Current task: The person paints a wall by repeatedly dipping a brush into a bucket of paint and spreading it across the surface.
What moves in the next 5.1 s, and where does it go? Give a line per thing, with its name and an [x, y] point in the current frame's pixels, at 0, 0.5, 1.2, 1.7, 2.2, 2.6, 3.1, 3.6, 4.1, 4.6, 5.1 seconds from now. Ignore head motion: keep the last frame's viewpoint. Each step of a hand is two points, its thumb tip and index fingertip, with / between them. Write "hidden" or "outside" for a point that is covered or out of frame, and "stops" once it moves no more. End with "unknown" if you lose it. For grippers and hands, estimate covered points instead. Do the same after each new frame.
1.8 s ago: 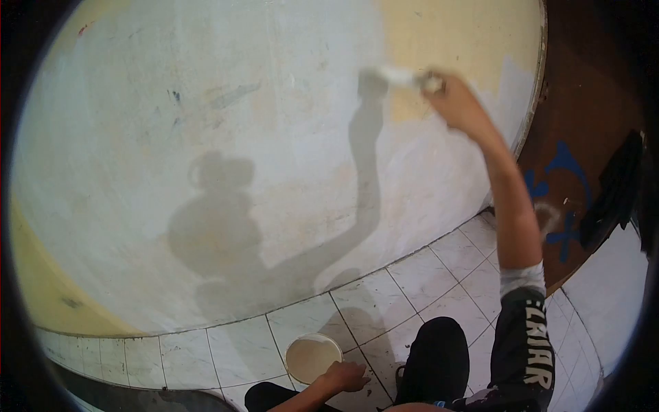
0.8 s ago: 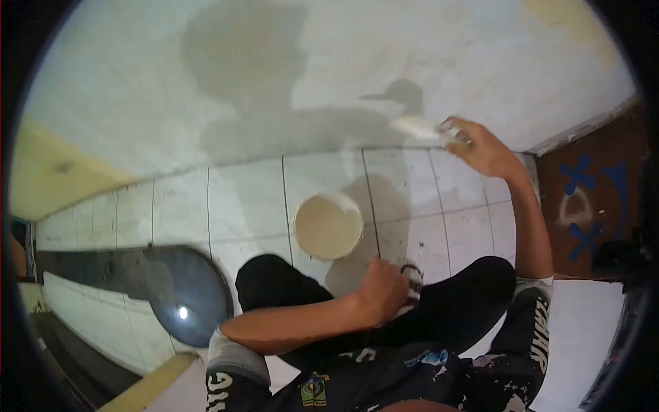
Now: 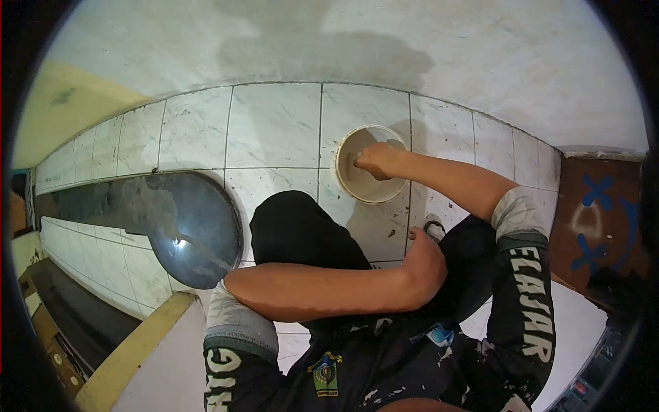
paint brush: [355, 161] [354, 164] [358, 162] [389, 159] [430, 173] [458, 162] [519, 125] hidden hidden hidden hidden
left hand: [427, 272]/[424, 259] [423, 274]/[421, 259] [424, 275]/[422, 262] [434, 274]/[432, 261] [440, 277]/[437, 261] [471, 261]/[462, 249] [488, 254]/[480, 241] [489, 251]/[490, 238] [489, 241]/[476, 223] stops
right hand: [375, 168]/[366, 166] [374, 170]/[367, 169] [377, 169]/[373, 169] [413, 167]/[407, 157] [453, 176]/[450, 186] [475, 162]/[470, 176] [527, 136]/[519, 143] unknown

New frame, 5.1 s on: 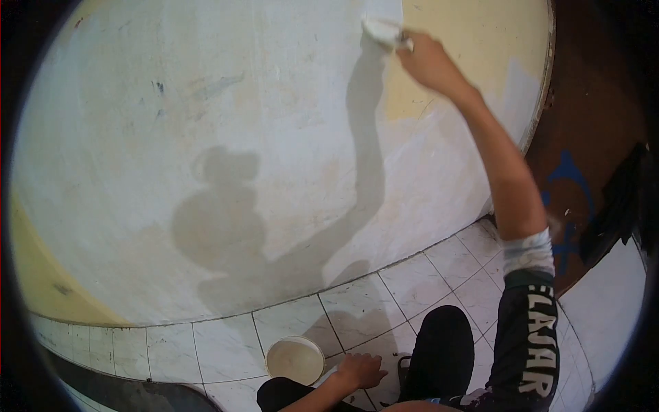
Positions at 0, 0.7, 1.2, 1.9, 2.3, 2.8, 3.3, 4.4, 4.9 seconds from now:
paint brush: [386, 34] [399, 28] [397, 138] [389, 122] [397, 107] [375, 153] [414, 61] [402, 118] [400, 101]
right hand: [402, 47]/[402, 36] [412, 52]/[414, 39] [414, 144]/[412, 138] [398, 150]/[400, 137] [420, 123]/[420, 111] [385, 182]/[385, 167] [434, 63]/[430, 61] [419, 120]/[418, 119] [410, 125]/[412, 117]

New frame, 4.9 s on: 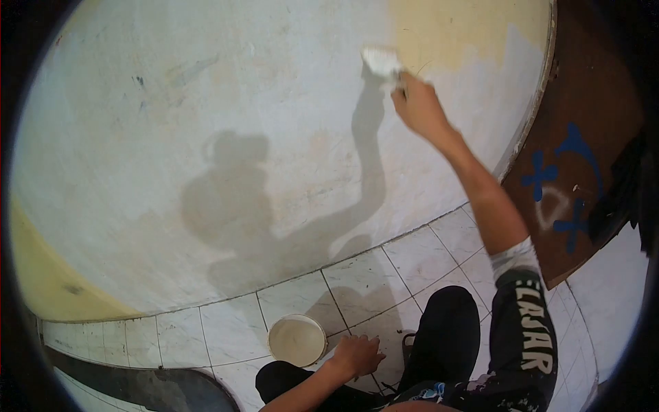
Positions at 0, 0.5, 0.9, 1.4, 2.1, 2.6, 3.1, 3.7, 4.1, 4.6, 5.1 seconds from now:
paint brush: [385, 65] [307, 282] [290, 343] [288, 342] [285, 335] [314, 324] [315, 255] [440, 36] outside outside [418, 17]
left hand: [384, 355]/[371, 347] [384, 371]/[376, 362] [375, 374]/[372, 365] [370, 376]/[367, 367] [373, 377]/[369, 368] [376, 378]/[370, 368] [384, 369]/[372, 361] [390, 351]/[375, 344] [382, 348]/[368, 341] stops
right hand: [397, 89]/[399, 81] [329, 281]/[321, 273] [306, 340]/[300, 342] [301, 341]/[297, 342] [298, 329]/[297, 325] [332, 314]/[335, 321] [344, 255]/[339, 270] [461, 64]/[450, 50] outside outside [443, 19]/[438, 14]

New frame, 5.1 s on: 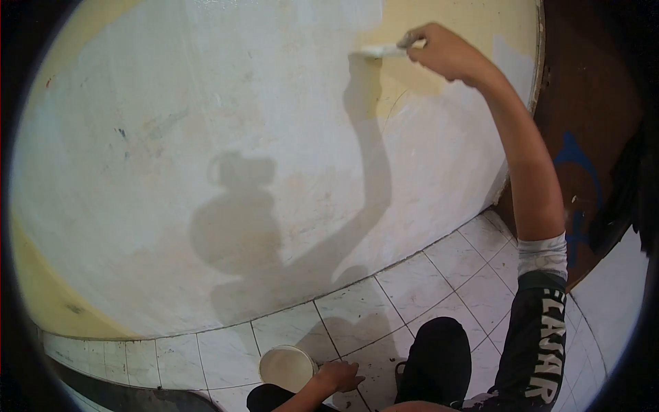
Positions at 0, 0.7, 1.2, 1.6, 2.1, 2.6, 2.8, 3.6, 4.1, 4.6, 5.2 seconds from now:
paint brush: [384, 50] [377, 149] [378, 42] [373, 110] [363, 136] [381, 48] [383, 133] [394, 97] [401, 72] [371, 35] [401, 16]
right hand: [410, 49]/[407, 43] [396, 154]/[395, 144] [406, 42]/[409, 39] [386, 135]/[389, 122] [380, 139]/[382, 128] [394, 66]/[400, 57] [394, 158]/[397, 146] outside [423, 72]/[422, 65] [390, 54]/[392, 40] [417, 32]/[418, 23]

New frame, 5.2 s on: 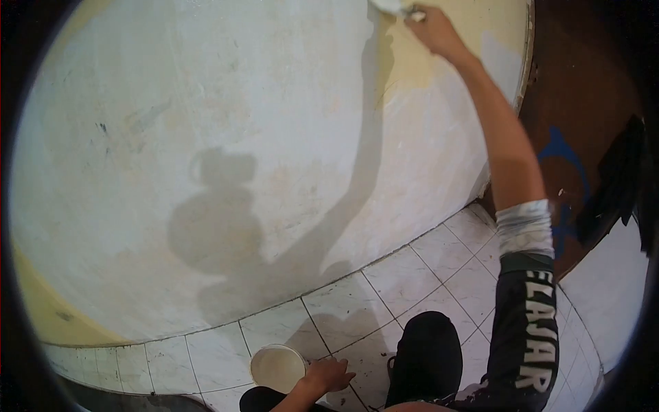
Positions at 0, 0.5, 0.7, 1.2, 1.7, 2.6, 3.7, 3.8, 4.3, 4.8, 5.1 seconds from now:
paint brush: [392, 6] [368, 239] [346, 293] [331, 320] [331, 336] [331, 306] [378, 260] [382, 261] [383, 272] [385, 300] [369, 315]
white paint bucket: [278, 369] [278, 369] [278, 369] [278, 369] [278, 369] [303, 349] [377, 309] stops
left hand: [353, 376]/[340, 369] [352, 384]/[340, 373] [349, 382]/[340, 371] [377, 365]/[362, 361] [361, 362]/[345, 365] [266, 356]/[278, 360] [353, 310]/[338, 320] [368, 307]/[349, 314] [438, 338]/[421, 336] [423, 356]/[412, 352] [417, 354]/[410, 349]
right hand: [408, 22]/[409, 14] [381, 246]/[379, 236] [362, 292]/[355, 284] [346, 324]/[344, 317] [341, 340]/[346, 337] [341, 316]/[343, 316] [386, 268]/[386, 270] [393, 271]/[392, 272] [398, 280]/[392, 266] [399, 298]/[388, 295] [382, 311]/[374, 313]

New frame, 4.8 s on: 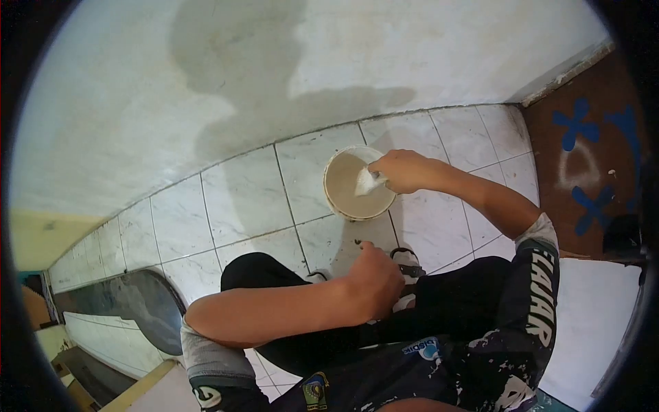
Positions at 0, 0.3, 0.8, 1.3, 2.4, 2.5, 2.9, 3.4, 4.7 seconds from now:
paint brush: [369, 180] [345, 192] [345, 193] [351, 194] [459, 85] [512, 21] hidden hidden hidden
left hand: [390, 301]/[378, 285] [383, 292]/[377, 279] [378, 285]/[374, 273] [384, 285]/[375, 272] [411, 274]/[399, 255] [414, 271]/[400, 251] [410, 278]/[398, 257] [404, 278]/[390, 258] [400, 277]/[386, 257]
right hand: [391, 184]/[376, 174] [364, 191]/[353, 190] [364, 195]/[356, 194] [368, 193]/[362, 191] [491, 106]/[480, 111] [544, 67]/[532, 62] unknown

